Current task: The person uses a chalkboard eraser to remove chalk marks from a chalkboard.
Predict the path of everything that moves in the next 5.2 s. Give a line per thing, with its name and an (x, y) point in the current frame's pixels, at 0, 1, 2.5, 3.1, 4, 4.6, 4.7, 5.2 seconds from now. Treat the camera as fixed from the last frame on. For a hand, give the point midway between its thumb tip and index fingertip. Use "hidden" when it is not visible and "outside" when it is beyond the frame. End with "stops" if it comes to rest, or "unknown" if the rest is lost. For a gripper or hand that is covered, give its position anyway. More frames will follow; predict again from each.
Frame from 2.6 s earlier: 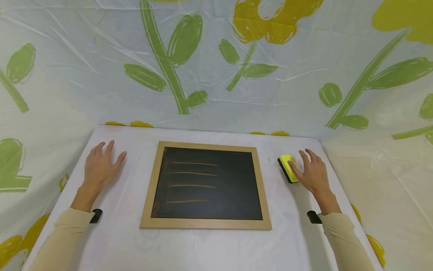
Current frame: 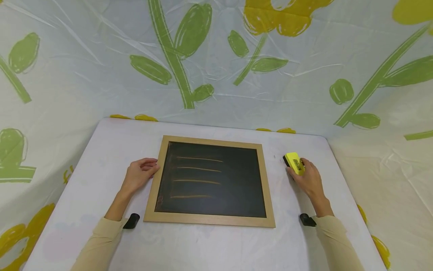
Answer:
yellow chalkboard eraser: (294, 163) (290, 158) (263, 155) (250, 157) (236, 163) (233, 164) (232, 163) (226, 161)
right hand: (302, 165) (298, 159) (270, 156) (256, 158) (241, 164) (238, 165) (237, 165) (230, 163)

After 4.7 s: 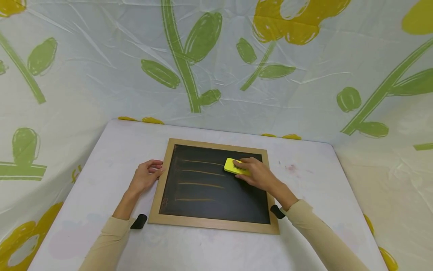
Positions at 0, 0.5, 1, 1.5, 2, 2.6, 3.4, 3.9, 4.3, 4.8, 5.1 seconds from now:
yellow chalkboard eraser: (237, 167) (231, 165) (224, 163) (214, 161) (205, 160) (193, 157) (193, 157) (202, 160) (211, 161) (225, 164) (232, 166)
right hand: (242, 169) (235, 167) (228, 165) (219, 164) (210, 162) (198, 160) (198, 161) (207, 162) (216, 163) (229, 166) (237, 168)

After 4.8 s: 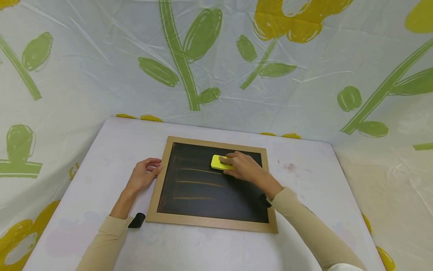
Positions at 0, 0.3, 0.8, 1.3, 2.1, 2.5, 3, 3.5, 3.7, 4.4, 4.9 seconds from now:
yellow chalkboard eraser: (224, 163) (231, 165) (239, 167) (242, 171) (240, 179) (238, 178) (232, 176) (226, 173) (224, 172) (212, 170) (203, 170)
right hand: (229, 165) (237, 168) (244, 169) (246, 174) (244, 181) (242, 180) (236, 178) (230, 176) (228, 176) (216, 173) (208, 173)

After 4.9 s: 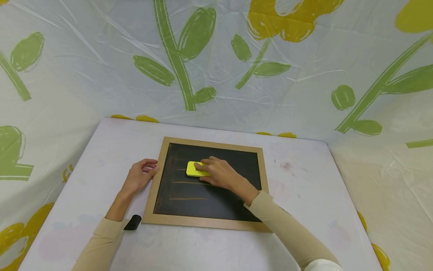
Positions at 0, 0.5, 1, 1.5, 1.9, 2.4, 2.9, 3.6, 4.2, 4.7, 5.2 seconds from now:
yellow chalkboard eraser: (199, 169) (189, 169) (186, 169) (193, 171) (205, 172) (219, 174) (230, 176) (236, 180) (235, 191) (232, 191) (226, 189)
right hand: (204, 172) (194, 173) (191, 174) (199, 174) (209, 175) (224, 177) (235, 179) (240, 183) (240, 193) (236, 194) (231, 192)

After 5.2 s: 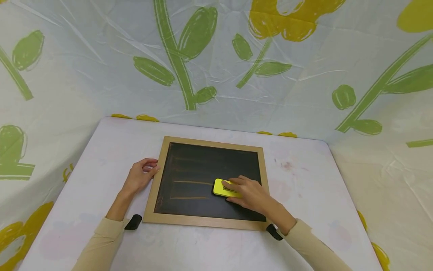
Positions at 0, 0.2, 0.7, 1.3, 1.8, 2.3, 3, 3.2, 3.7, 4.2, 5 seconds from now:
yellow chalkboard eraser: (227, 189) (224, 187) (216, 185) (203, 183) (193, 182) (184, 181) (188, 181) (195, 182) (211, 185) (223, 187) (231, 192)
right hand: (232, 192) (229, 191) (220, 189) (208, 187) (199, 186) (189, 186) (193, 186) (200, 187) (215, 188) (228, 190) (234, 195)

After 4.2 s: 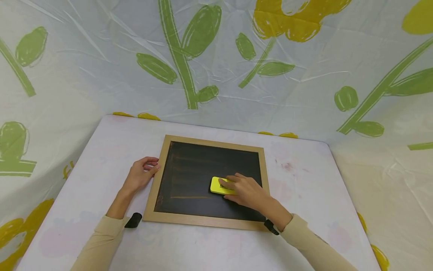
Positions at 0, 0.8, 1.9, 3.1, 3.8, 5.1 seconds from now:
yellow chalkboard eraser: (224, 187) (232, 192) (228, 204) (204, 199) (185, 198) (193, 197)
right hand: (229, 190) (235, 195) (231, 207) (209, 203) (190, 203) (197, 201)

